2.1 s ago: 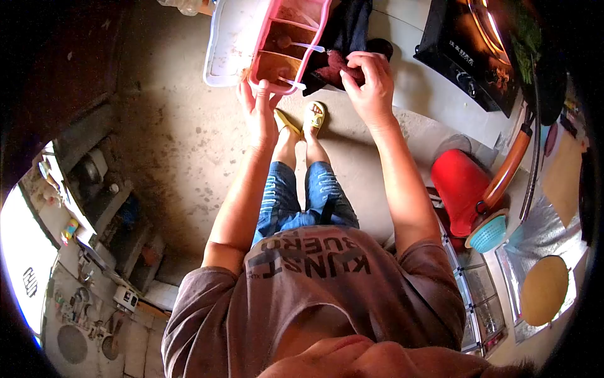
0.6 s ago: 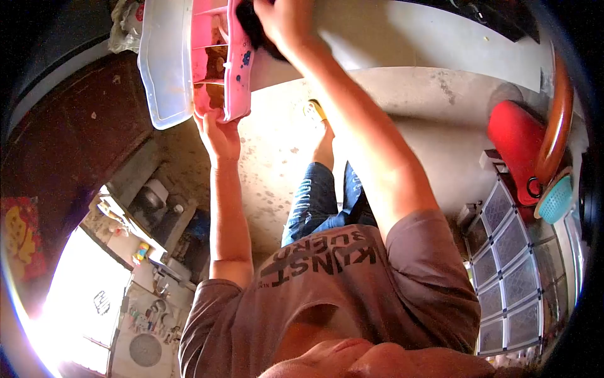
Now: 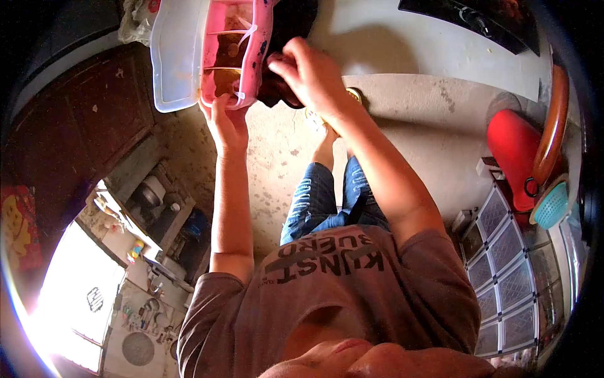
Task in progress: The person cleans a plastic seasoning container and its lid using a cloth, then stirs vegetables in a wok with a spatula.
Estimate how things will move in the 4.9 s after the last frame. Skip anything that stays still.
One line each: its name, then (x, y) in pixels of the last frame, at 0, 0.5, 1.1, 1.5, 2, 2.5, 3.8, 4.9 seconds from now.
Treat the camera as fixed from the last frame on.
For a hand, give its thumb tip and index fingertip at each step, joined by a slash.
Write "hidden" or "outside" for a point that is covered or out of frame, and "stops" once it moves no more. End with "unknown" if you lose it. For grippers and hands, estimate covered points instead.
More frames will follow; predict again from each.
pink seasoning container with clear hinged lid: (232, 43) (225, 50) (227, 51) (220, 53) (225, 55) (222, 60) (227, 42) (234, 26)
navy and maroon cloth: (285, 55) (301, 48) (291, 35) (283, 44) (285, 41) (289, 51) (282, 53) (278, 50)
left hand: (225, 95)/(209, 77) (212, 103)/(215, 78) (219, 124)/(205, 92) (209, 123)/(198, 92) (206, 125)/(203, 99) (206, 131)/(201, 100) (235, 98)/(214, 74) (227, 73)/(215, 65)
right hand: (272, 64)/(287, 59) (304, 61)/(294, 54) (284, 51)/(280, 33) outside (270, 27)/(271, 13) outside (261, 38)/(269, 25) (260, 89)/(259, 80)

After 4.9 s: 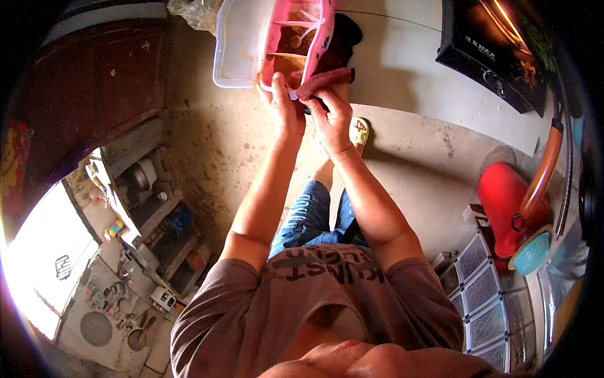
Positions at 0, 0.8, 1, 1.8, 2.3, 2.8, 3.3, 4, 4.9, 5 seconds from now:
pink seasoning container with clear hinged lid: (295, 34) (302, 33) (298, 35) (302, 19) (304, 11) (301, 9) (303, 4) outside (300, 4) (299, 4)
navy and maroon cloth: (331, 68) (335, 71) (334, 72) (333, 118) (300, 92) (256, 40) (282, 74) (285, 67) (283, 80) (271, 70)
left hand: (278, 74)/(265, 64) (291, 64)/(270, 53) (293, 67)/(272, 57) (306, 59)/(304, 46) (254, 64)/(258, 47) (239, 44)/(266, 30) (238, 34)/(262, 22) (250, 28)/(264, 17) (241, 27)/(261, 15) (240, 26)/(260, 15)
right hand: (305, 97)/(307, 89) (321, 84)/(333, 71) (330, 79)/(332, 70) (351, 113)/(347, 89) (316, 73)/(311, 52) (253, 53)/(256, 29) (286, 55)/(284, 45) (275, 26)/(280, 20) (282, 66)/(279, 57) (271, 66)/(268, 49)

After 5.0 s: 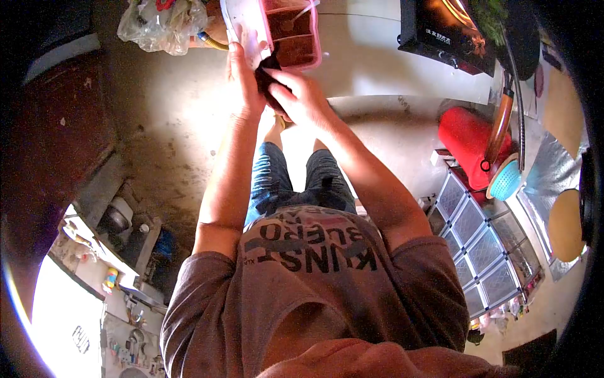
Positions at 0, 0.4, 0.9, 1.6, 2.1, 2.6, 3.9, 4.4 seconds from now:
pink seasoning container with clear hinged lid: (289, 20) (294, 23) (287, 23) (283, 20) (279, 19) (276, 19) (289, 30) (289, 30)
navy and maroon cloth: (270, 85) (260, 44) (258, 58) (277, 98) (279, 96) (277, 98) (357, 86) (298, 116)
left hand: (232, 45)/(241, 29) (231, 50)/(244, 33) (229, 46)/(237, 29) (229, 43)/(241, 28) (230, 44)/(240, 30) (232, 41)/(244, 30) (255, 90)/(254, 77) (288, 127)/(298, 114)
right hand: (270, 82)/(262, 65) (254, 60)/(248, 45) (262, 78)/(258, 63) (273, 85)/(276, 72) (266, 56)/(266, 46) (280, 78)/(280, 72) (382, 81)/(381, 72) (341, 52)/(336, 53)

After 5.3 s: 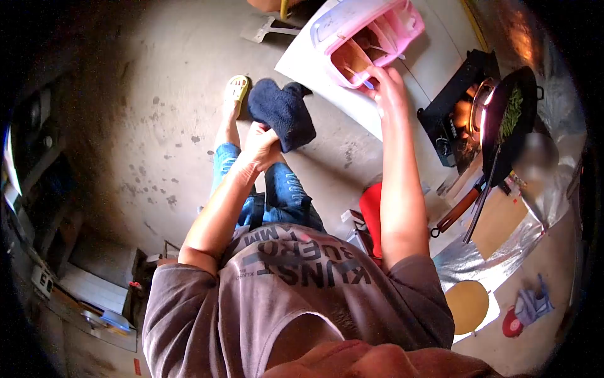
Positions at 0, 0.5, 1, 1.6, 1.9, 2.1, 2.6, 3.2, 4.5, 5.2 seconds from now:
pink seasoning container with clear hinged lid: (372, 43) (330, 57) (328, 62) (336, 56) (334, 57) (332, 57) (333, 46) (355, 58) (374, 44) (380, 50)
navy and maroon cloth: (282, 112) (265, 97) (258, 86) (271, 88) (266, 85) (266, 81) (265, 71) (283, 80) (309, 86) (310, 88)
left hand: (285, 126)/(284, 106) (293, 115)/(276, 93) (279, 91)/(269, 73) (290, 102)/(282, 78) (287, 95)/(282, 76) (280, 84)/(280, 71) (295, 87)/(291, 73) (289, 82)/(298, 70) (320, 112)/(323, 106) (323, 122)/(322, 100)
right hand: (369, 67)/(370, 66) (328, 85)/(329, 67) (319, 88)/(318, 68) (338, 79)/(333, 63) (333, 81)/(329, 62) (331, 80)/(327, 61) (327, 71)/(325, 54) (361, 84)/(351, 62) (358, 91)/(367, 90) (402, 91)/(407, 80)

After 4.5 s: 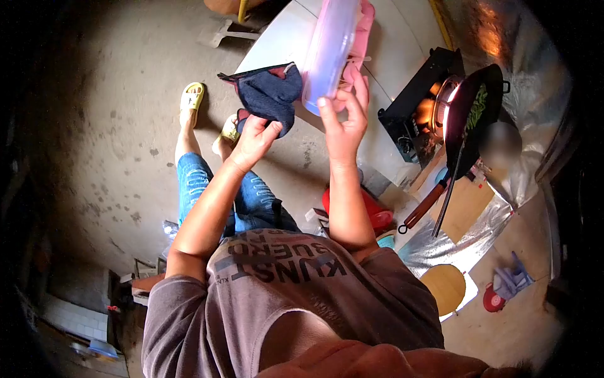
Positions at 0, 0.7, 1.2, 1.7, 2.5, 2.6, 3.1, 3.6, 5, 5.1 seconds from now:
pink seasoning container with clear hinged lid: (338, 49) (342, 53) (342, 53) (345, 49) (356, 44) stops
navy and maroon cloth: (268, 95) (269, 97) (280, 75) (291, 40) (292, 70) (292, 80) (306, 21) (294, 65) (291, 59) (287, 65)
left hand: (280, 122)/(283, 115) (283, 132)/(282, 109) (297, 108)/(296, 89) (328, 46)/(325, 35) (323, 97)/(321, 87) (319, 107)/(318, 97) (356, 23)/(343, 22) (323, 92)/(320, 86) (325, 74)/(317, 81) (316, 86)/(308, 97)
right hand: (320, 100)/(330, 98) (364, 95)/(369, 83) (380, 66)/(388, 52) (349, 67)/(370, 46) (358, 57)/(379, 45) stops

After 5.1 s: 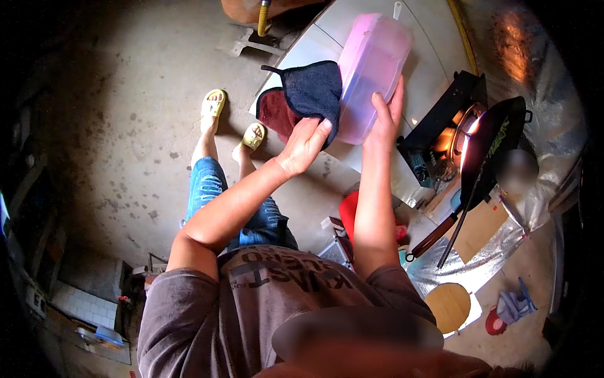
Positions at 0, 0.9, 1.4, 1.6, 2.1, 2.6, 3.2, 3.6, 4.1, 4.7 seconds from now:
pink seasoning container with clear hinged lid: (373, 76) (377, 120) (368, 122) (360, 121) (386, 100) (377, 104) (365, 104) (359, 89) (371, 86) (371, 86)
navy and maroon cloth: (302, 98) (307, 107) (290, 70) (281, 62) (291, 146) (286, 150) (281, 146) (309, 198) (316, 179) (389, 191)
left hand: (330, 124)/(322, 132) (326, 121)/(334, 104) (308, 50)/(319, 44) (303, 29)/(318, 29) (320, 168)/(328, 144) (299, 158)/(311, 132) (314, 169)/(321, 150) (309, 205)/(317, 196) (319, 204)/(325, 196) (381, 226)/(393, 210)
right hand: (377, 93)/(397, 73) (398, 168)/(418, 111) (387, 179)/(413, 107) (382, 177)/(408, 103) (403, 153)/(430, 98) (397, 138)/(424, 96) (389, 125)/(415, 106) (369, 101)/(390, 83) (368, 157)/(371, 141) (397, 196)/(401, 186)

